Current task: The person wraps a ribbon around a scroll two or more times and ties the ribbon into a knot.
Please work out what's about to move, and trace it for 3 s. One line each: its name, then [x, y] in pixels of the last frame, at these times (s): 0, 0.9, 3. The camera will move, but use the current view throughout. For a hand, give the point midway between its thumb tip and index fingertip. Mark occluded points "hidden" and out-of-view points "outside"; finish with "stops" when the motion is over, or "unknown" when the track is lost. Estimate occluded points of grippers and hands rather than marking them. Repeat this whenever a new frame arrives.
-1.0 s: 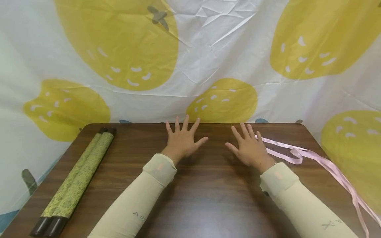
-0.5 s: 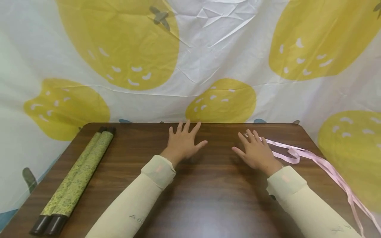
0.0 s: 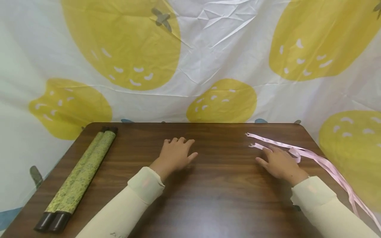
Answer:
pink satin ribbon: [329, 168] [329, 167] [268, 167]
left hand: [193, 144] [208, 161] [146, 176]
right hand: [250, 150] [233, 164] [250, 177]

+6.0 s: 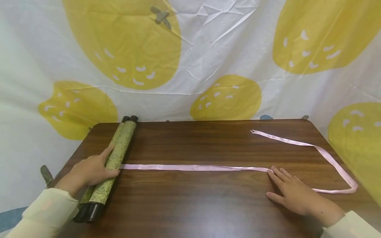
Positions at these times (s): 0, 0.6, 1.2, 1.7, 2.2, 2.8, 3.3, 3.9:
green patterned scroll: [113, 163] [171, 159] [203, 166] [205, 169] [203, 169] [203, 169] [213, 171] [219, 170]
pink satin ribbon: [262, 170] [262, 170] [262, 170] [262, 170] [262, 170] [261, 169] [253, 172] [240, 175]
left hand: [120, 154] [171, 154] [202, 164] [205, 166] [180, 163] [172, 170] [163, 171] [144, 171]

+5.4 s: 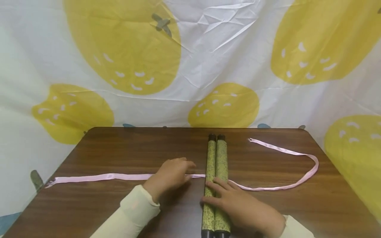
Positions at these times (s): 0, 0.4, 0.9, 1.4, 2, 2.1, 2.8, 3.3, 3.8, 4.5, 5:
pink satin ribbon: [199, 176] [201, 176] [200, 178] [201, 179] [202, 177] [201, 177] [208, 169] [211, 164] stops
left hand: [190, 169] [193, 171] [189, 174] [194, 175] [197, 173] [197, 172] [205, 169] [209, 163] [211, 165] [211, 164] [208, 162]
right hand: [205, 203] [204, 206] [207, 208] [202, 211] [197, 222] stops

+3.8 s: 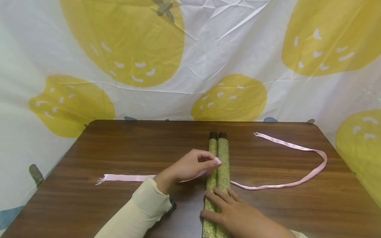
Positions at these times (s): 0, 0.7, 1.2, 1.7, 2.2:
right hand: [201, 221] [200, 221] [200, 219] [200, 219] [210, 207]

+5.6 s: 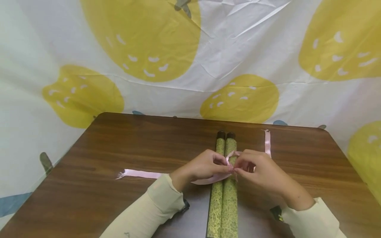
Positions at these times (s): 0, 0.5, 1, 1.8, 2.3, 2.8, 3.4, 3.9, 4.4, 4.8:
pink satin ribbon: [230, 165] [232, 166] [232, 167] [233, 167] [235, 168] [234, 167] [234, 162] [240, 160] [249, 159] [254, 164]
right hand: [229, 166] [231, 162] [229, 164] [228, 164] [229, 168] [230, 166] [234, 157] [246, 150] [267, 146] [286, 152]

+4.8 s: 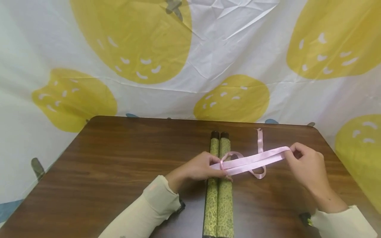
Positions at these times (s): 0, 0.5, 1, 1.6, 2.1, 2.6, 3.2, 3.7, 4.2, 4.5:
pink satin ribbon: [247, 163] [250, 172] [249, 173] [232, 174] [228, 168] [227, 168] [227, 171] [224, 172] [223, 173] [223, 175]
left hand: [220, 171] [220, 171] [221, 171] [221, 169] [220, 163] [221, 164] [220, 171] [218, 177] [215, 178] [213, 179]
right hand: [277, 150] [299, 167] [297, 192] [229, 173] [221, 169] stops

